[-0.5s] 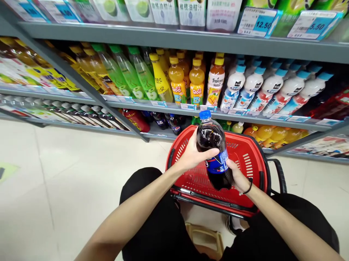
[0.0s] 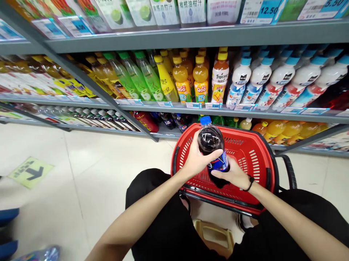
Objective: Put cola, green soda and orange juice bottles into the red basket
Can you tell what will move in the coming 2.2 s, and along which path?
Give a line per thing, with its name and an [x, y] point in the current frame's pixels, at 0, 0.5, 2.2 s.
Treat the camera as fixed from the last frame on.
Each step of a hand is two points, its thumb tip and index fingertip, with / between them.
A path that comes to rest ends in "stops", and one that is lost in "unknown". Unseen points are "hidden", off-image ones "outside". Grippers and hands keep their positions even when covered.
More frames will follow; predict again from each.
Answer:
cola bottle with blue cap and label: [214, 152] [218, 154] [225, 161]
left hand: [223, 150]/[209, 132] [225, 161]/[215, 130] [227, 172]/[220, 135]
right hand: [210, 171]/[212, 161] [215, 178]/[212, 164] [236, 151]/[212, 160]

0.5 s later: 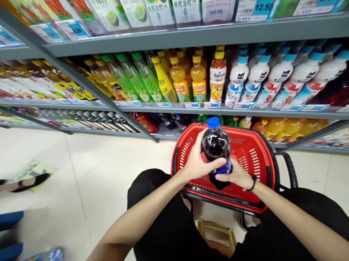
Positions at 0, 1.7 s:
cola bottle with blue cap and label: [217, 153] [224, 161]
left hand: [223, 160]/[213, 129] [225, 172]/[218, 135]
right hand: [214, 178]/[212, 163] [234, 150]/[211, 159]

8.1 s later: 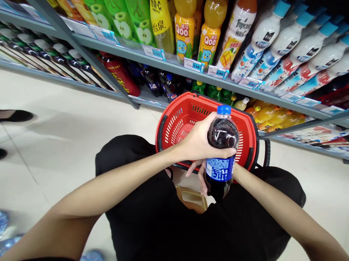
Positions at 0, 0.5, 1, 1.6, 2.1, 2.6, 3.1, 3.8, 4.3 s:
cola bottle with blue cap and label: [221, 154] [221, 155] [217, 147] [203, 123] [199, 120] [202, 121] [205, 122] [207, 123] [208, 124]
left hand: [235, 155]/[230, 122] [235, 157]/[231, 124] [228, 132]/[219, 114] [208, 102]/[198, 93] [204, 100]/[191, 91] [211, 103]/[194, 91] [204, 96]/[200, 91] [202, 96]/[202, 87] [200, 98]/[202, 88]

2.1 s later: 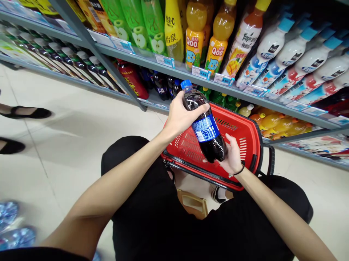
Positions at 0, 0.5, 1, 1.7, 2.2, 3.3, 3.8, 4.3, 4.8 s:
cola bottle with blue cap and label: [203, 124] [206, 125] [210, 126] [211, 128] [212, 129] [207, 126] [212, 126] [203, 130] [198, 131]
left hand: [209, 105]/[197, 97] [216, 109]/[201, 97] [210, 103]/[206, 97] [208, 103]/[208, 94] [206, 104]/[208, 95] [199, 92]/[202, 95] [212, 108]/[206, 99] [210, 136]/[208, 118] [203, 128]/[199, 123]
right hand: [223, 134]/[209, 137] [222, 135]/[213, 140] [222, 137]/[205, 143] [224, 140]/[197, 154] [228, 144]/[202, 156] [223, 135]/[212, 141] [233, 136]/[222, 136] [216, 161]/[219, 161] [215, 163]/[217, 160]

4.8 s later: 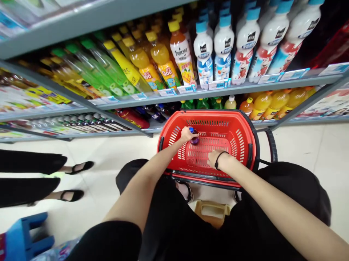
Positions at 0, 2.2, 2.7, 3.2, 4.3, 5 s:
cola bottle with blue cap and label: [164, 112] [164, 112] [164, 112] [166, 114] [150, 114] [192, 132]
left hand: [197, 133]/[192, 130] [189, 134]/[189, 129] [167, 111]/[163, 111] [168, 110]/[164, 110] [125, 94]/[145, 97] [189, 125]/[189, 113]
right hand: [206, 165]/[210, 160] [204, 190]/[205, 183] [205, 190]/[204, 185] [204, 191]/[202, 188] [207, 143]/[203, 144] [205, 131]/[206, 144]

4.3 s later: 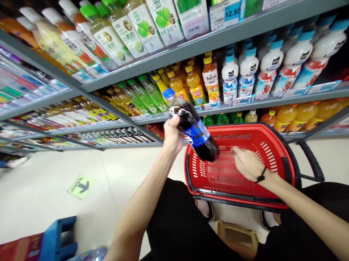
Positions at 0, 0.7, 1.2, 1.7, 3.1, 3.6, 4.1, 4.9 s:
cola bottle with blue cap and label: [194, 129] [221, 144] [218, 143] [212, 143] [211, 144] stops
left hand: [177, 114]/[185, 115] [229, 139]/[221, 128] [232, 140]/[216, 124] [225, 139]/[214, 126] stops
right hand: [236, 156]/[230, 157] [235, 144]/[234, 156] [237, 148]/[229, 156] [229, 153]/[226, 150] [218, 162]/[224, 151] stops

